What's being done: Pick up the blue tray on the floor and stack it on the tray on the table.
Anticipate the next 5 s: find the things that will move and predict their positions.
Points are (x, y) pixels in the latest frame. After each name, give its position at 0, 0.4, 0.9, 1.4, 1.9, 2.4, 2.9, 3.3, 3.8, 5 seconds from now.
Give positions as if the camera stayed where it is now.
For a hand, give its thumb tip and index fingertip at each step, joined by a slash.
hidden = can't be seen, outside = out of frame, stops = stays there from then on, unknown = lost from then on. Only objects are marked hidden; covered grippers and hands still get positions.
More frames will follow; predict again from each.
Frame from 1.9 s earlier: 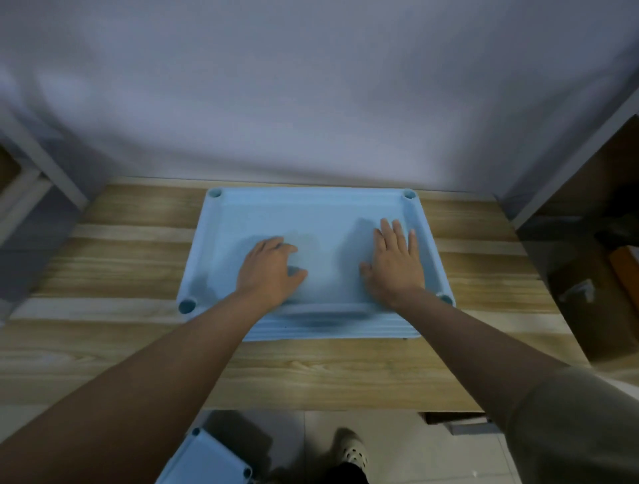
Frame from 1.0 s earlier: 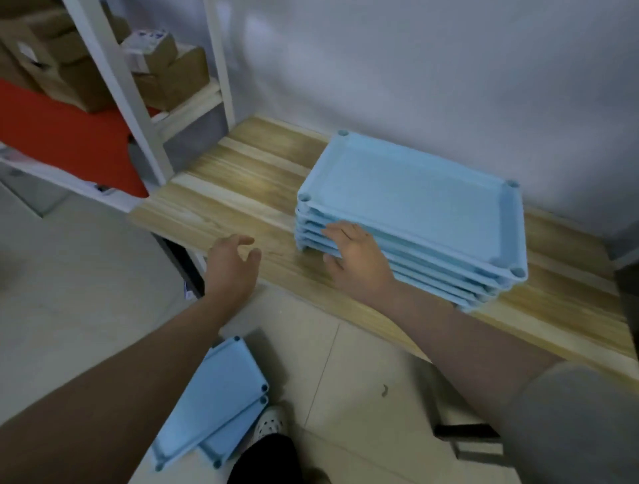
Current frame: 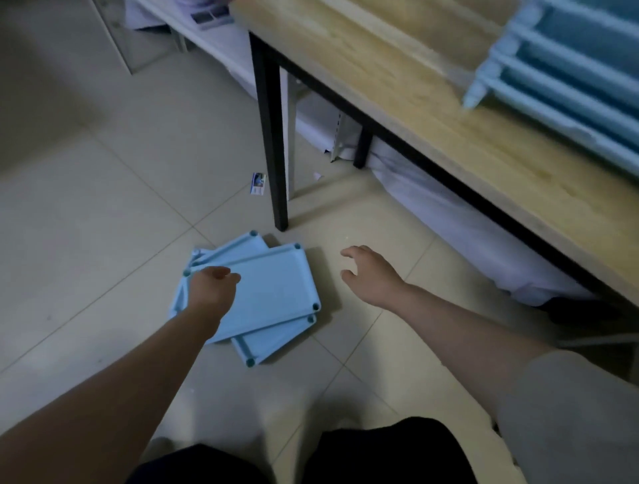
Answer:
light blue plastic tray: (254, 292) (254, 292) (248, 288) (247, 289) (245, 278) (245, 244) (235, 245) (224, 239) (206, 176) (460, 16)
left hand: (235, 277)/(226, 280) (231, 295)/(230, 298) (244, 312)/(234, 304) (255, 320)/(243, 314) (241, 314)/(223, 314) (224, 291)/(212, 307) (232, 275)/(230, 276) (212, 252)/(207, 262) (161, 151)/(163, 183) outside
right hand: (344, 268)/(343, 250) (311, 287)/(314, 274) (303, 300)/(315, 293) (302, 299)/(308, 296) (298, 283)/(300, 287) (307, 273)/(310, 278) (318, 261)/(319, 270) (333, 228)/(331, 238) (389, 120)/(381, 140) outside

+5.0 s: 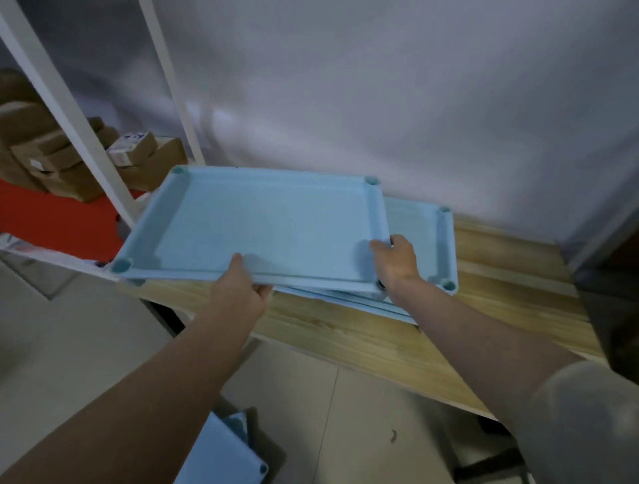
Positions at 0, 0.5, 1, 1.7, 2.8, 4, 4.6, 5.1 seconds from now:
light blue plastic tray: (265, 225) (327, 200) (357, 194) (359, 208) (357, 214) stops
left hand: (247, 249)/(254, 259) (307, 216)/(314, 224) (345, 200)/(351, 209) (348, 220)/(351, 226) (348, 234)/(350, 240) (347, 233)/(349, 240) (347, 236)/(349, 244) (306, 230)/(304, 250)
right hand: (377, 240)/(378, 246) (439, 230)/(451, 218) (472, 232)/(462, 227) (465, 243)/(466, 231) (462, 251)/(468, 236) (460, 250)/(465, 234) (457, 254)/(466, 240) (371, 232)/(378, 206)

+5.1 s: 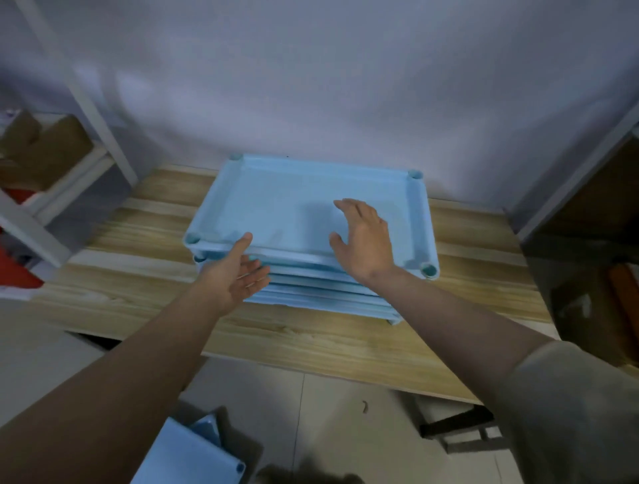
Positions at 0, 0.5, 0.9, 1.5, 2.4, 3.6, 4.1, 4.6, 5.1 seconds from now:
left hand: (256, 236)/(256, 259) (183, 227)/(190, 249) (201, 238)/(202, 250) (202, 240)/(205, 249) (204, 181)/(217, 199) (317, 214)/(307, 182) (375, 247)/(362, 204) (375, 250)/(362, 206) (346, 238)/(331, 219)
right hand: (334, 231)/(339, 200) (232, 259)/(224, 227) (234, 256)/(220, 243) (216, 246)/(218, 241) (234, 183)/(242, 157) (331, 205)/(345, 178) (413, 200)/(408, 224) (415, 203)/(410, 222) (352, 239)/(366, 214)

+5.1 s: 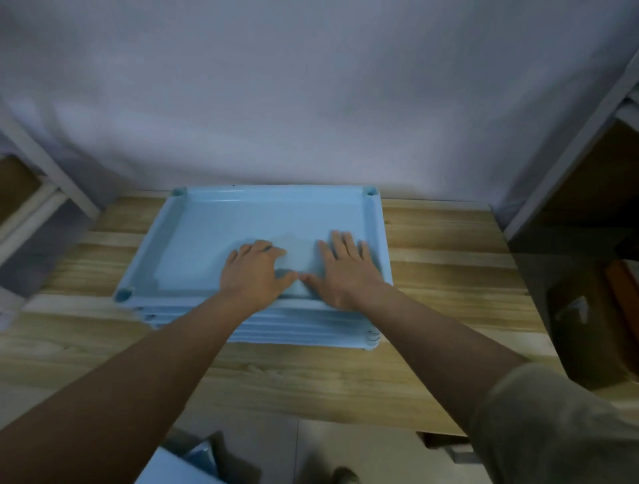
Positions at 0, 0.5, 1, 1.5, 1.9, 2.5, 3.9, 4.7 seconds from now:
light blue plastic tray: (172, 471) (172, 471) (172, 471) (172, 471) (172, 471) (172, 471) outside outside
left hand: (297, 268)/(283, 245) (258, 278)/(257, 277) (155, 340)/(157, 316) outside outside outside outside outside
right hand: (303, 270)/(322, 236) (311, 269)/(321, 237) (233, 291)/(238, 272) (102, 458)/(98, 440) outside/(129, 477) outside outside (186, 471)/(206, 441)

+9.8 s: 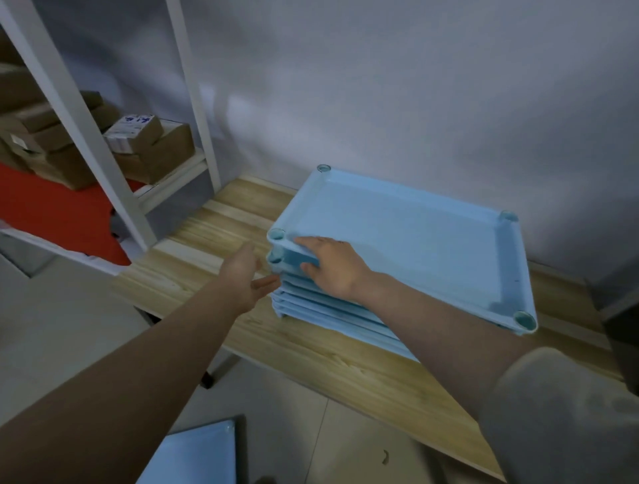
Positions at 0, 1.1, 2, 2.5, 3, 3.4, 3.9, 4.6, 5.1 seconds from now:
light blue plastic tray: (404, 245) (379, 236) (379, 225) (383, 223) (384, 228) (384, 228) (397, 239) stops
left hand: (258, 245)/(264, 254) (280, 236)/(280, 255) (298, 194)/(297, 210) (297, 197)/(301, 228) (304, 200)/(289, 191) (430, 264)/(420, 233) (446, 283)/(431, 243) (446, 286)/(430, 245) (446, 289)/(430, 247)
right hand: (303, 260)/(297, 236) (291, 257)/(285, 245) (321, 201)/(335, 178) (315, 201)/(329, 188) (340, 219)/(356, 197) (474, 232)/(503, 232) (511, 260)/(501, 283) (488, 256)/(503, 235) (490, 260)/(506, 237)

